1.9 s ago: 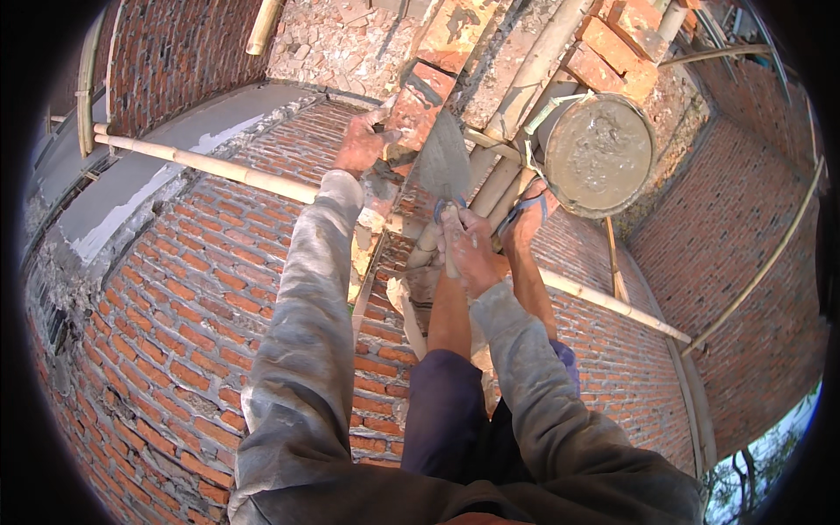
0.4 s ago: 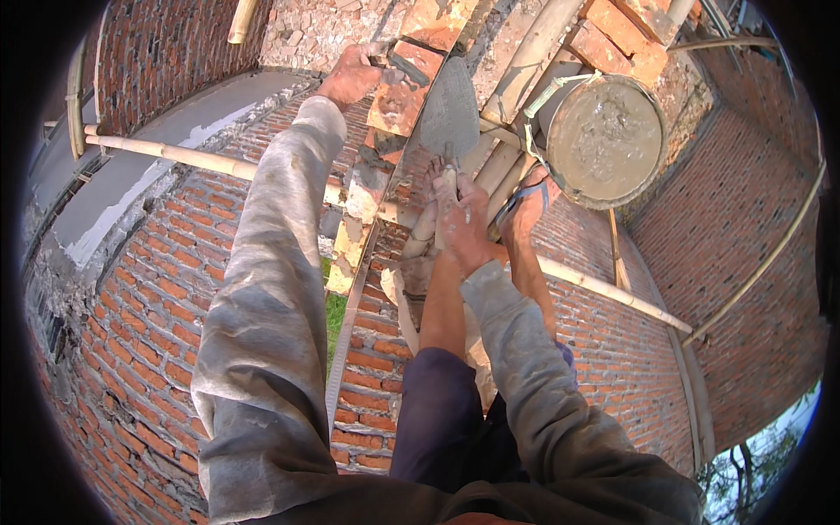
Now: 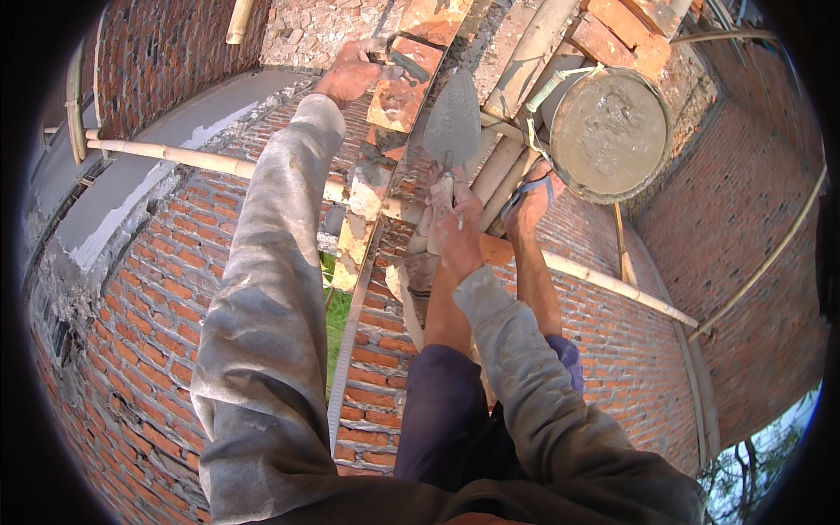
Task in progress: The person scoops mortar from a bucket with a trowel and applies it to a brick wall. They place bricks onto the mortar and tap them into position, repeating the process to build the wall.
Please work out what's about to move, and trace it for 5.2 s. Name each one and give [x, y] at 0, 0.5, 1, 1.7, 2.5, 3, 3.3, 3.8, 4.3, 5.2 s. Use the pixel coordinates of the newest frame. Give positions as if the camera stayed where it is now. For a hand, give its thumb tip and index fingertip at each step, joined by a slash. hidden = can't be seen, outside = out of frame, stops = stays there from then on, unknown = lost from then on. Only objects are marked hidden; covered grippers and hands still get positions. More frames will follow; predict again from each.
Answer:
steel masonry trowel with wooden handle: [451, 130] [481, 59] hidden hidden [673, 190] [687, 152] [626, 138] [611, 154] [616, 157] [641, 154]
left hand: [404, 71]/[392, 43] [361, 95]/[335, 76] [407, 277]/[392, 265] [411, 313]/[395, 301] [375, 318]/[377, 326] [487, 321]/[485, 300] [556, 283]/[554, 271] [551, 253]/[552, 242] [542, 254]/[543, 246] [547, 259]/[546, 249]
right hand: [434, 188]/[434, 184] [484, 102]/[470, 109] [426, 223]/[420, 222] [441, 235]/[438, 237] [680, 269]/[679, 263] [695, 221]/[705, 209] [641, 182]/[648, 166] [631, 208]/[637, 189] [620, 185]/[623, 168] [644, 212]/[654, 201]

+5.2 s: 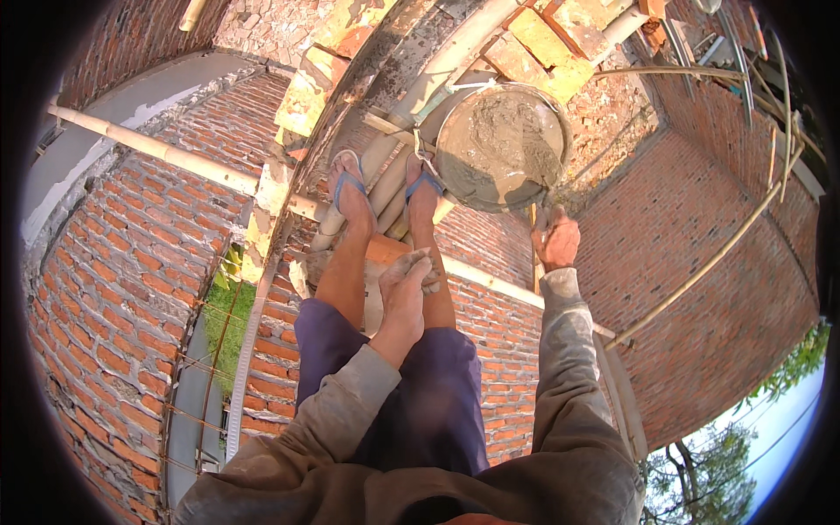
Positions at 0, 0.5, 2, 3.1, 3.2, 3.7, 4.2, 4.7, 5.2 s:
steel masonry trowel with wooden handle: [539, 168] [522, 190] [281, 164] [244, 178] [289, 152] [576, 170] [512, 185] [535, 171] [516, 180]
left hand: [424, 260]/[425, 251] [421, 257]/[424, 249] [365, 253]/[377, 241] [329, 255]/[339, 240] [345, 248]/[356, 233] [389, 248]/[392, 240] [414, 254]/[420, 248] [435, 254]/[438, 248] [424, 252]/[428, 245]
right hand: [537, 223]/[549, 213] [519, 220]/[519, 211] [327, 133]/[304, 120] [270, 166]/[264, 144] [333, 163]/[319, 140] [602, 244]/[609, 238] [519, 192]/[522, 196] [533, 247]/[549, 223] [510, 211]/[525, 195]

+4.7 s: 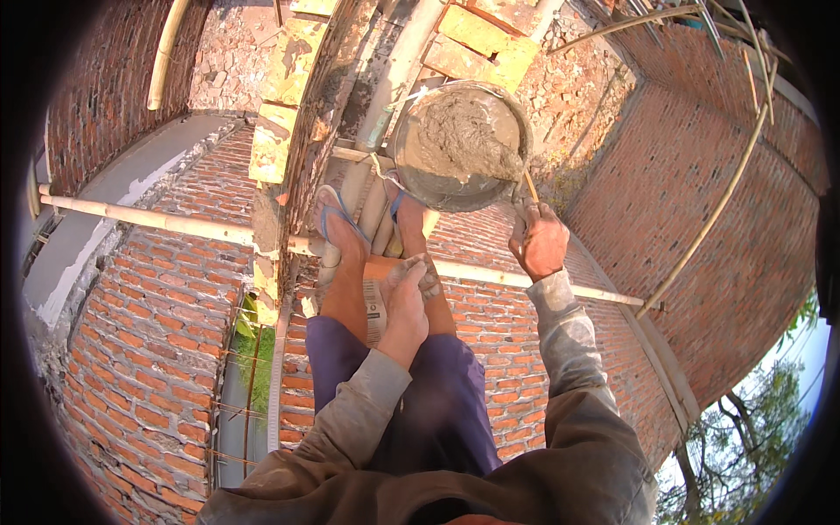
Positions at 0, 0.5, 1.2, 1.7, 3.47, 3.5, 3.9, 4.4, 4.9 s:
steel masonry trowel with wooden handle: [500, 160] [490, 173] [493, 172] [262, 193] [267, 255] [267, 253] [250, 216] [524, 107] [513, 161]
left hand: [419, 264]/[422, 257] [408, 264]/[412, 256] [412, 255]/[416, 249] [317, 214]/[315, 200] [298, 273]/[287, 254] [295, 275]/[284, 256] [268, 280]/[271, 256] [374, 169]/[373, 159] [370, 161]/[380, 154]
right hand: [517, 235]/[527, 207] [492, 205]/[503, 186] [541, 212]/[550, 202] [289, 172]/[279, 160] [281, 245]/[268, 247] [282, 244]/[269, 246] [294, 224]/[277, 213] [574, 163]/[575, 154] [532, 235]/[541, 227]

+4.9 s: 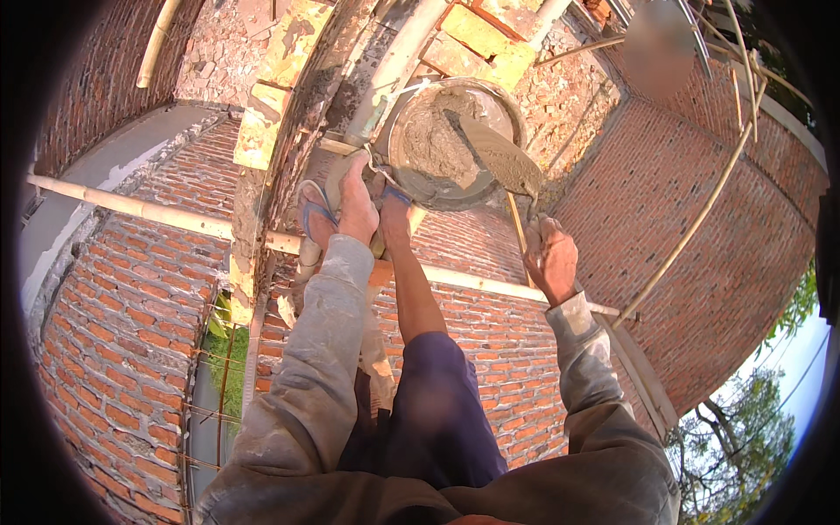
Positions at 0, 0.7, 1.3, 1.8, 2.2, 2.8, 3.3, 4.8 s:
steel masonry trowel with wooden handle: [507, 161] [468, 177] [393, 171] [234, 241] [244, 229] [233, 302] [222, 276] [330, 178]
left hand: [361, 152]/[372, 147] [328, 180]/[333, 173] [295, 255]/[296, 245] [273, 262]/[265, 253] [271, 269]/[264, 262] [268, 281]/[262, 267] [265, 294]/[258, 277] [299, 217]/[302, 209]
right hand: [523, 236]/[533, 228] [481, 199]/[487, 205] [454, 193]/[453, 178] [242, 224]/[231, 214] [278, 213]/[256, 217] [262, 305]/[258, 300] [264, 286]/[242, 274] [390, 229]/[381, 207]

